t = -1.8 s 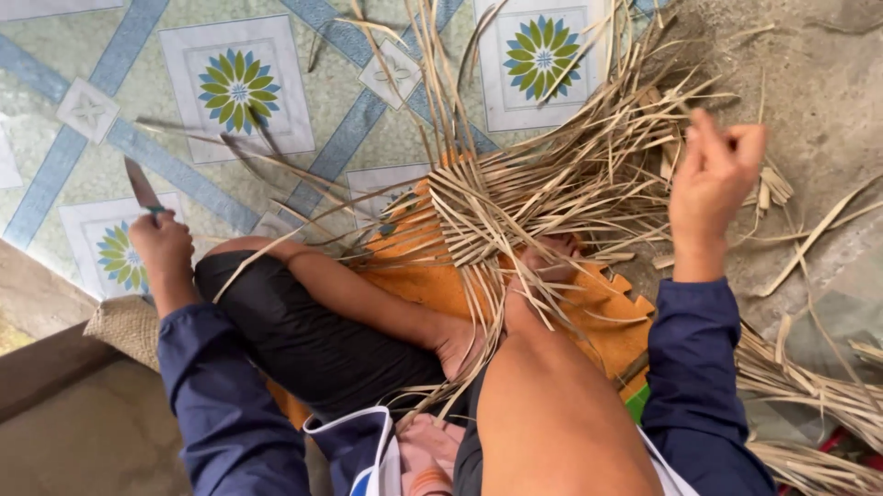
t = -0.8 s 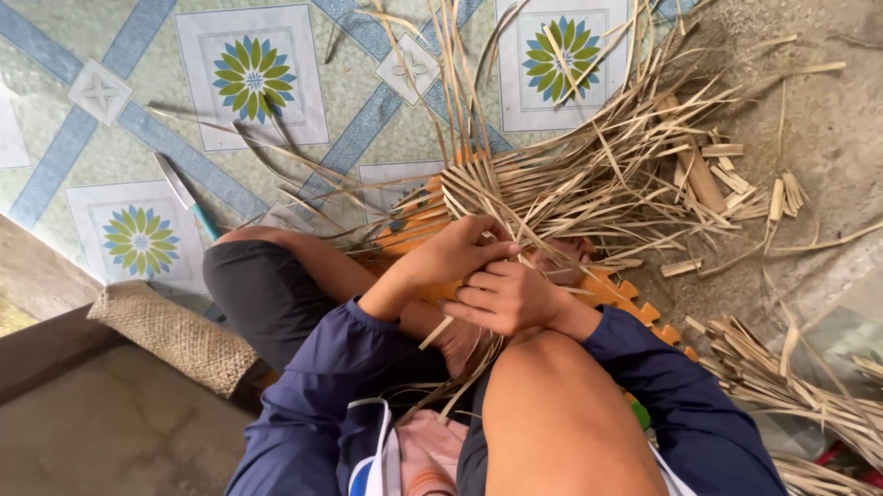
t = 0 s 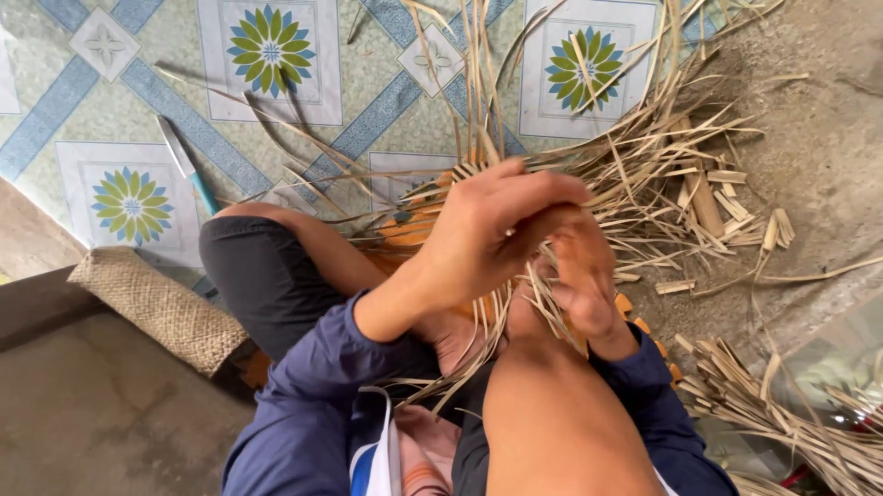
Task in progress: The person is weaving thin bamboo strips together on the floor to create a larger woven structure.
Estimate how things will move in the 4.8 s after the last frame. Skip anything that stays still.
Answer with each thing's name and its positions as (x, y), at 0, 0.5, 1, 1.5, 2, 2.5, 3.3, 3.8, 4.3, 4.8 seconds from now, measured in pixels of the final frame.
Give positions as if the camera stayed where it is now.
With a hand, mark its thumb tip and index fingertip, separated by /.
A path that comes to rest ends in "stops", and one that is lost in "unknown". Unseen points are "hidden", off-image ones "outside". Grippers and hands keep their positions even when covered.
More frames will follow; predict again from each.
long thin bamboo strip: (579, 234) (620, 177) (567, 206) (558, 184) (540, 200) (604, 214) (607, 112) (467, 163) (463, 161) (458, 149)
left hand: (566, 219)/(583, 199) (496, 280)/(493, 277) (497, 257)/(489, 234) (531, 207)/(534, 218) (520, 221)/(525, 228) (417, 282)/(421, 289) (395, 173)/(392, 159) (475, 179)/(471, 172) (475, 175)/(481, 145) (467, 175)/(470, 183)
right hand: (554, 293)/(540, 220) (653, 156)/(648, 149) (565, 191)/(565, 198) (541, 195)/(574, 165) (556, 193)/(543, 177) (776, 159)/(775, 151) outside/(877, 81) (477, 168)/(476, 161) (473, 166)/(477, 160) (460, 158)/(462, 147)

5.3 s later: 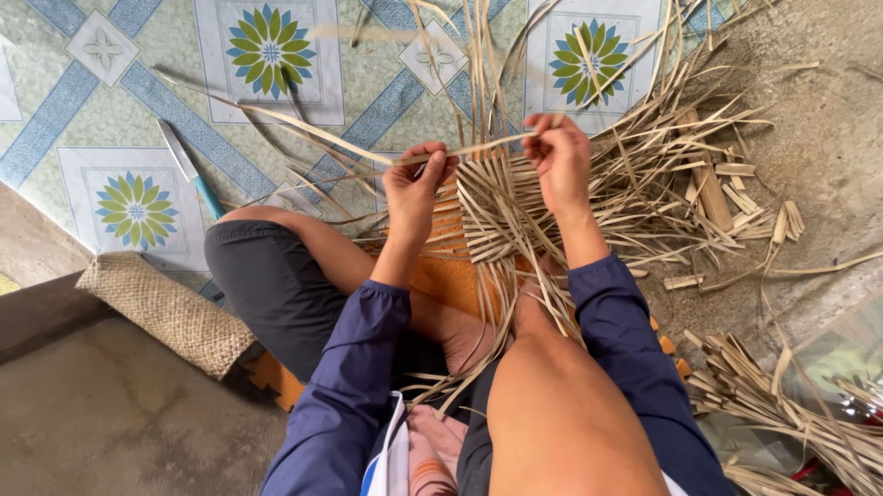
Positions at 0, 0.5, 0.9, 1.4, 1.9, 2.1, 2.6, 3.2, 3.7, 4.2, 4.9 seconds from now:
long thin bamboo strip: (462, 150) (470, 151) (480, 151) (483, 151) (486, 149) (487, 154) stops
left hand: (439, 152)/(441, 148) (448, 151)/(447, 143) (489, 163)/(472, 164) (480, 212)/(463, 214) (478, 156)/(484, 152) (472, 160)/(477, 157) (479, 161)/(477, 162) (484, 159)/(479, 159) (487, 160)/(473, 161) (482, 160)/(480, 159) (484, 154)/(483, 156)
right hand: (542, 130)/(541, 131) (493, 149)/(492, 145) (498, 152)/(495, 148) (493, 152)/(493, 149) (503, 150)/(493, 146) (505, 151)/(496, 153) (498, 164)/(492, 160) (494, 158)/(493, 160) (493, 148)/(496, 138) (498, 146)/(496, 135) (501, 161)/(495, 162)

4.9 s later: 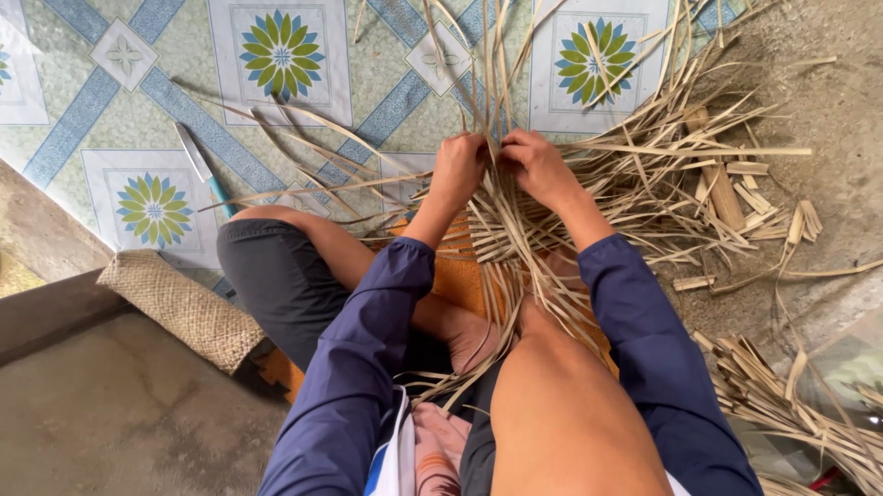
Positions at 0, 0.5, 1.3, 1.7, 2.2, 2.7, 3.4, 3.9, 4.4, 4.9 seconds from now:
left hand: (486, 153)/(485, 154) (486, 144)/(478, 143) (486, 152)/(489, 150) (498, 164)/(494, 165) (493, 158)/(489, 159) (497, 155)/(496, 155) (504, 165)/(497, 169) (501, 155)/(501, 157) (504, 155)/(496, 150) (465, 127)/(459, 111)
right hand: (503, 159)/(497, 160) (496, 170)/(502, 145) (501, 142)/(501, 134) (503, 142)/(502, 131) (502, 188)/(502, 182) (509, 172)/(508, 162) (498, 142)/(507, 134) (515, 175)/(512, 170) (511, 197)/(510, 133) (496, 166)/(499, 153)

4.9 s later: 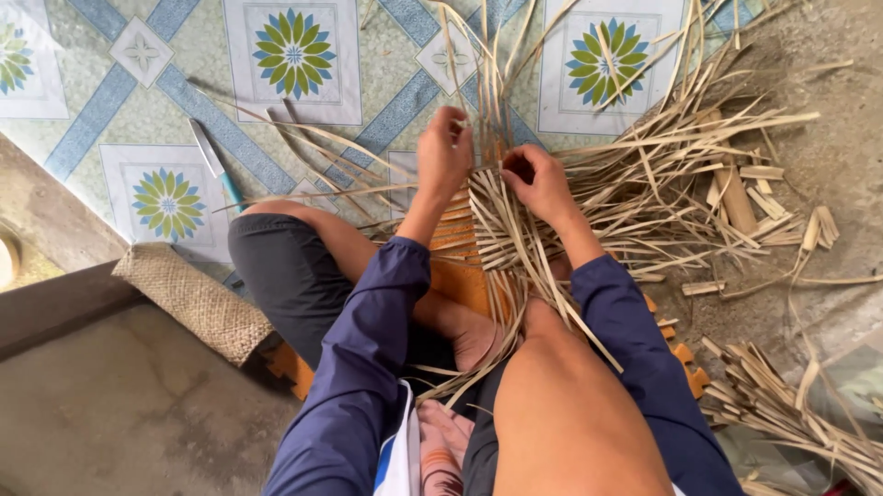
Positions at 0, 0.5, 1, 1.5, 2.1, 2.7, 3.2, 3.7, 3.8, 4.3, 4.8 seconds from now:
left hand: (472, 132)/(466, 116) (488, 174)/(478, 157) (484, 174)/(481, 166) (492, 164)/(480, 157) (485, 170)/(482, 152) (480, 168)/(487, 147) (481, 174)/(479, 167) (473, 179)/(472, 174) stops
right hand: (502, 171)/(505, 158) (498, 175)/(498, 158) (497, 177)/(495, 173) (497, 179)/(501, 183) (491, 190)/(492, 172) (491, 187)/(490, 167) (497, 171)/(485, 169) (486, 168)/(484, 159) (480, 179)/(484, 161) (483, 175)/(478, 168) (480, 165)/(478, 162)

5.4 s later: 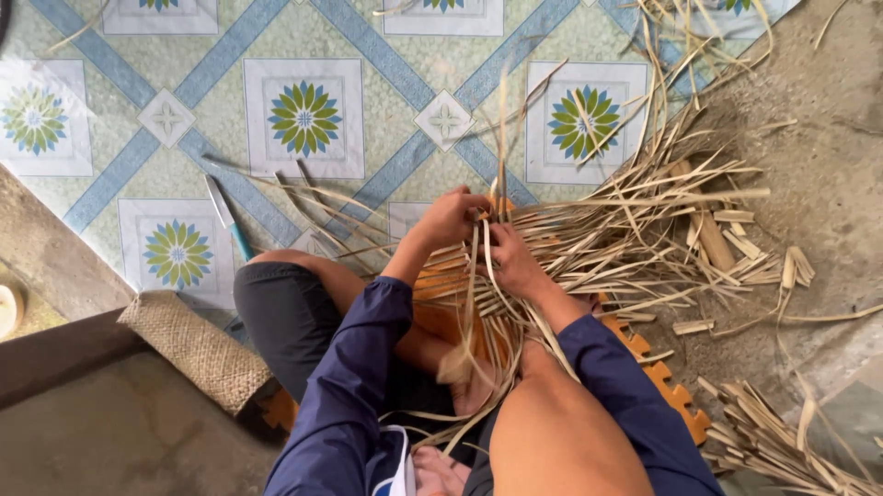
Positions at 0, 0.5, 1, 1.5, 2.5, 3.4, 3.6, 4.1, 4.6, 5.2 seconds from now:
left hand: (472, 223)/(488, 211) (479, 197)/(488, 192) (458, 217)/(462, 214) (462, 217)/(461, 217) (466, 227)/(475, 217) (454, 220)/(448, 217) (470, 216)/(465, 224) (461, 213)/(460, 210) (458, 215)/(454, 214) (471, 302)/(471, 291)
right hand: (464, 268)/(475, 259) (477, 241)/(483, 237) (474, 230)/(479, 226) (473, 221)/(478, 215) (480, 217)/(475, 208) (467, 224)/(468, 219) (463, 227)/(465, 222) (467, 218)/(468, 213) (532, 179)/(523, 183) (457, 253)/(456, 210)

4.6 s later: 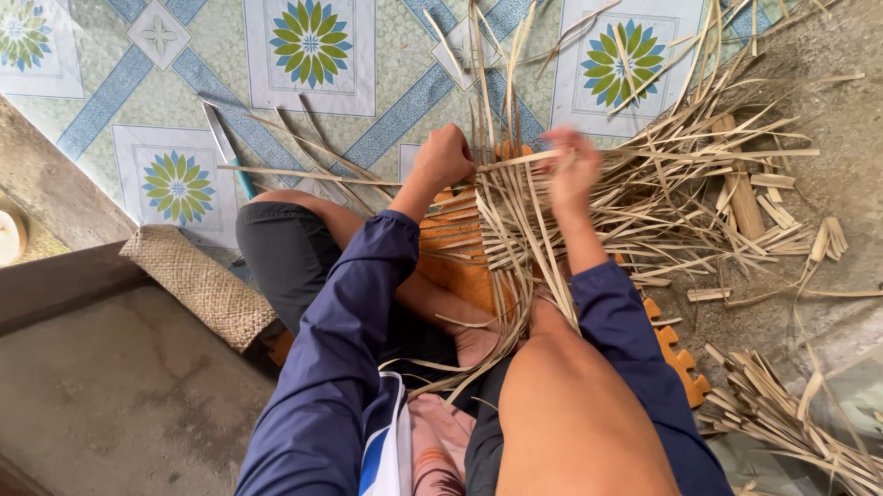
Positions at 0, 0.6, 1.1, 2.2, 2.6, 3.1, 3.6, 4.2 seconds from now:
partly woven bamboo mat: (513, 218) (513, 219) (511, 217) (510, 219) (509, 219) (526, 226) (547, 215) (569, 213)
long thin bamboo strip: hidden hidden hidden hidden hidden hidden (829, 314) (693, 320)
left hand: (477, 168)/(472, 166) (487, 258)/(487, 247) (476, 280)/(474, 251) (468, 237)/(467, 217) (470, 220)/(463, 184) (488, 216)/(489, 167) (501, 201)/(516, 158) (711, 337)/(743, 292)
right hand: (563, 129)/(552, 133) (475, 206)/(476, 160) (470, 210)/(475, 161) (470, 211)/(473, 165) (472, 212)/(473, 166) (491, 222)/(489, 174) (834, 290)/(863, 290) (679, 335)/(686, 337)

